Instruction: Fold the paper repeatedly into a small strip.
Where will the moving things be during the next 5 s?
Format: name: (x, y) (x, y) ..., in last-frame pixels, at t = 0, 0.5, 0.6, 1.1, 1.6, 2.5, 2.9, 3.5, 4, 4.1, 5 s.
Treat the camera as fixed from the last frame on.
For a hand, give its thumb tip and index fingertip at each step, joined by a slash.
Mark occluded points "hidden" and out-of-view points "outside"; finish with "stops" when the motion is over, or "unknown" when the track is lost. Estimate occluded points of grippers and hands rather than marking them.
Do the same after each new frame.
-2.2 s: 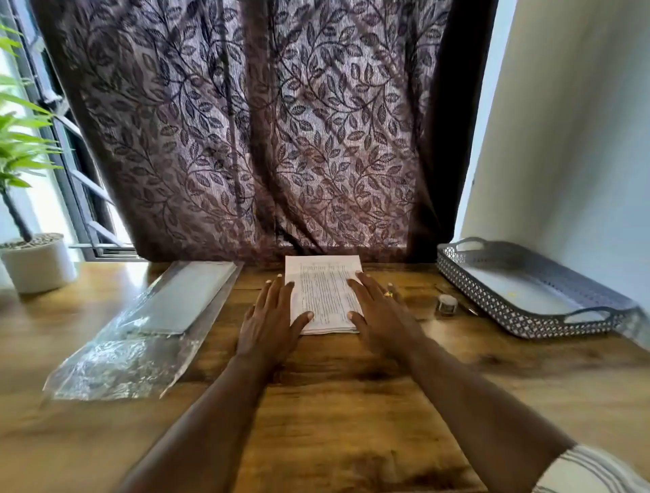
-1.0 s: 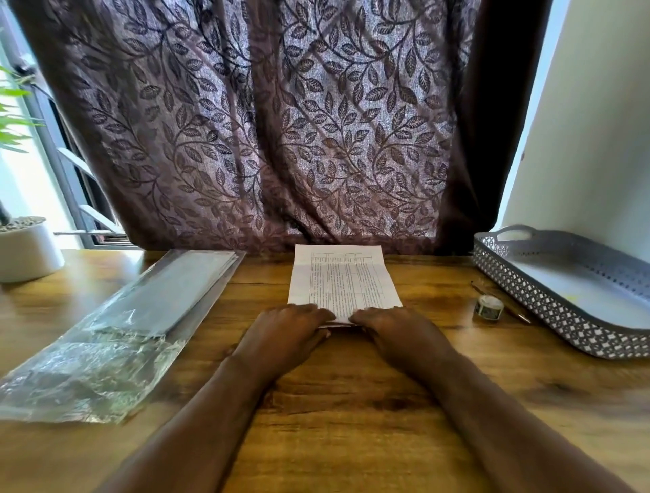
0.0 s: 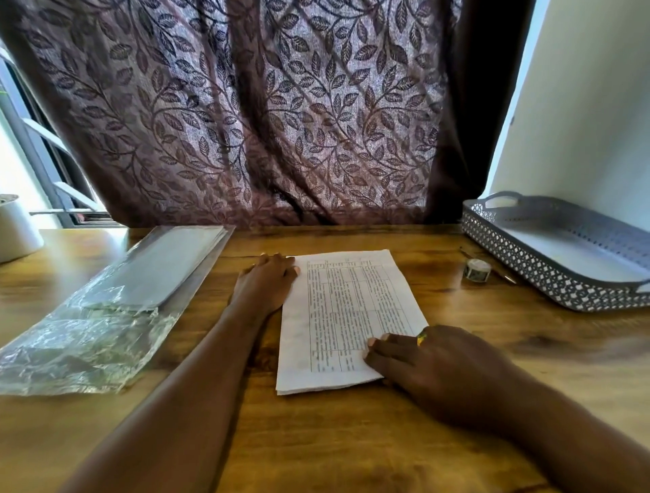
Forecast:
printed paper sheet: (347, 313) (355, 314) (354, 315) (351, 312) (367, 307) (358, 318) (354, 315) (368, 318) (361, 317) (362, 317) (350, 315)
stack of printed papers: (333, 387) (360, 384) (362, 382) (365, 372) stops
left hand: (295, 265)/(293, 258) (301, 262)/(288, 241) (296, 258)/(285, 240) (295, 257)/(275, 226) (298, 242)/(302, 251) (285, 245)/(301, 248) (299, 252)/(301, 245) (324, 247)/(329, 245) (311, 240)/(315, 237) (311, 241)/(315, 237) (353, 243)/(354, 224)
right hand: (395, 393)/(373, 356) (391, 258)/(399, 272) (387, 258)/(395, 269) (398, 253)/(400, 254) (412, 240)/(406, 242) (417, 243)/(400, 246) (400, 246)/(401, 238) (375, 249)/(372, 261) (404, 240)/(401, 252) (408, 243)/(405, 255) (391, 249)/(386, 249)

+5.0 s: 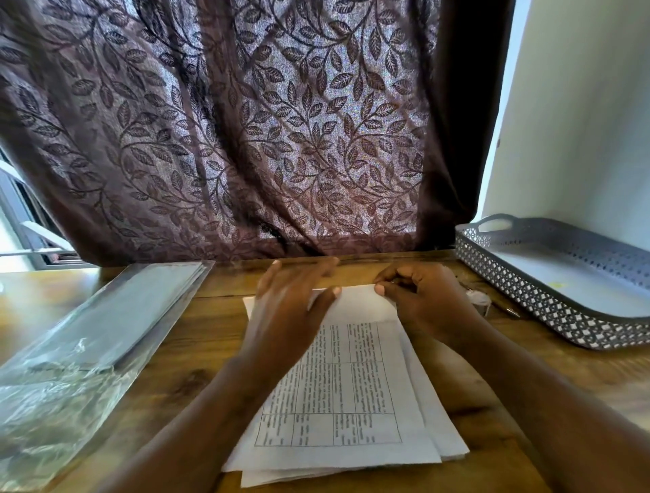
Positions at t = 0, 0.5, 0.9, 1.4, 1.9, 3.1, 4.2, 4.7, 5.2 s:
printed paper sheet: (335, 366) (331, 371) (344, 359) (354, 356) (356, 347) (344, 351) (349, 357) (342, 347) (339, 341)
left hand: (334, 284)/(335, 261) (320, 286)/(323, 292) (285, 282)/(289, 286) (280, 284)/(286, 292) (291, 298)/(296, 285) (285, 296)/(288, 292) (315, 301)/(322, 300) (298, 300)/(303, 299) (289, 291)/(294, 292)
right hand: (379, 286)/(373, 287) (382, 289)/(375, 289) (399, 283)/(393, 282) (402, 292)/(394, 279) (406, 280)/(399, 276) (407, 287)/(390, 292) (350, 300)/(345, 304) (382, 296)/(378, 299) (388, 290)/(382, 290)

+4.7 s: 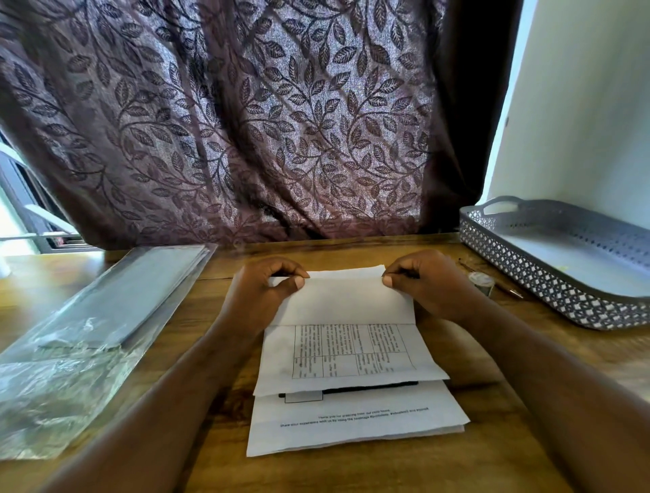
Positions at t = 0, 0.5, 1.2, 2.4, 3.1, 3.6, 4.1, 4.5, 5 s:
printed paper sheet: (345, 327) (342, 321) (336, 329) (355, 293) (349, 284) (347, 302) (342, 315) (347, 313) (340, 308)
left hand: (301, 281)/(306, 280) (293, 272)/(298, 273) (334, 273)/(337, 277) (284, 261)/(289, 259) (271, 258)/(292, 269) (296, 285)/(300, 276) (329, 282)/(332, 278) (305, 282)/(311, 278) (293, 278)/(296, 275)
right hand: (385, 277)/(382, 280) (392, 271)/(386, 271) (370, 274)/(362, 274) (411, 260)/(405, 256) (414, 261)/(399, 270) (397, 269)/(399, 255) (346, 283)/(345, 281) (374, 276)/(372, 284) (391, 276)/(385, 282)

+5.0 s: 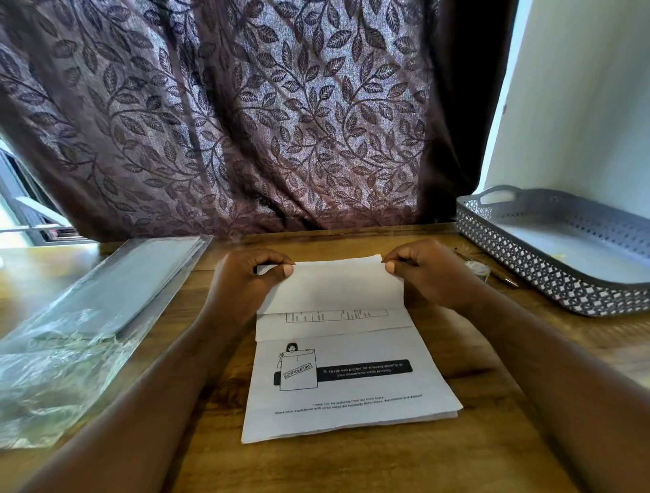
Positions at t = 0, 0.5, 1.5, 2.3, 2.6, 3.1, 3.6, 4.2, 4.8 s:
printed paper sheet: (335, 298) (327, 302) (339, 277) (335, 250) (337, 251) (392, 242) (364, 238) (328, 237) (307, 238)
left hand: (288, 268)/(291, 265) (335, 266)/(333, 255) (276, 248)/(274, 249) (277, 254)/(288, 248) (293, 255)/(295, 245) (334, 261)/(332, 244) (318, 259)/(317, 239) (285, 238)/(296, 234) (308, 245)/(306, 231)
right hand: (386, 265)/(381, 271) (354, 264)/(350, 262) (399, 241)/(399, 241) (387, 261)/(386, 239) (391, 252)/(385, 239) (360, 255)/(345, 242) (402, 227)/(389, 222) (391, 244)/(375, 248) (370, 249)/(354, 247)

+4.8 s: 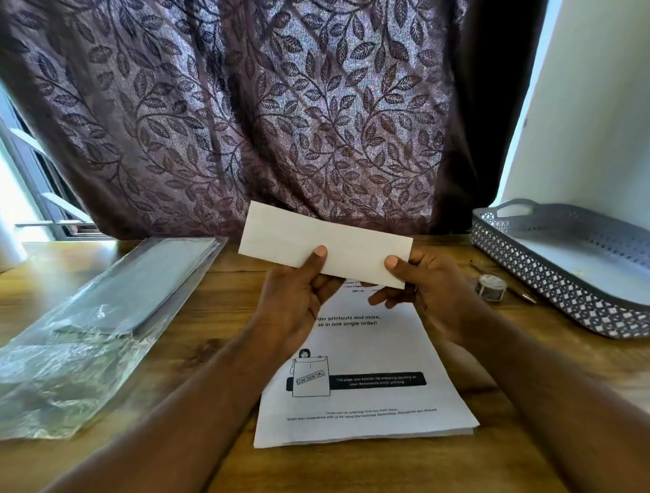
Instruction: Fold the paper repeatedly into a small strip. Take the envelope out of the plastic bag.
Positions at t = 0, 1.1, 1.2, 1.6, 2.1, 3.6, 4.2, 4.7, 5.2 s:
printed paper sheet: (325, 245) (356, 284) (356, 296) (350, 306) (314, 310) (304, 323) stops
white envelope with yellow flap: hidden hidden hidden hidden hidden (85, 293) (72, 294) outside outside
clear plastic bag: (103, 329) (103, 329) (103, 329) (103, 329) (103, 329) (113, 309) (98, 306) (93, 299) (113, 355)
left hand: (325, 251)/(323, 237) (304, 267)/(296, 267) (308, 282)/(298, 281) (309, 287)/(297, 285) (289, 292)/(290, 294) outside outside outside outside
right hand: (387, 258)/(370, 255) (408, 265)/(403, 270) (405, 276)/(406, 273) (396, 290)/(411, 278) (331, 291)/(330, 290) (45, 373)/(64, 353) (19, 358)/(55, 340) outside outside

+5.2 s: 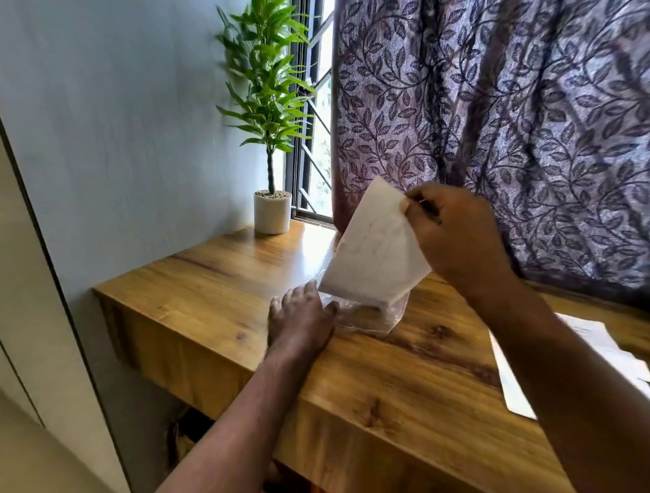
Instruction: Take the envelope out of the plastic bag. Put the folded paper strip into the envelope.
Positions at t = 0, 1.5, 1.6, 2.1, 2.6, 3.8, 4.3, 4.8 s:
white envelope with yellow flap: (376, 247) (564, 318) (561, 332) (535, 336) (526, 333) (526, 347) (519, 367) (514, 378)
clear plastic bag: (366, 310) (378, 290) stops
left hand: (333, 298)/(313, 278) (533, 292)/(539, 287) (526, 297)/(534, 293) (475, 300)/(482, 293) (469, 296)/(476, 292) (487, 275)/(488, 274) (571, 313)/(572, 309) (583, 324)/(582, 316)
right hand: (405, 200)/(400, 199) outside (641, 314)/outside (638, 340)/(625, 335) (628, 337)/(619, 332) (634, 335)/(619, 334) (615, 337)/(616, 319) (609, 327)/(623, 344)

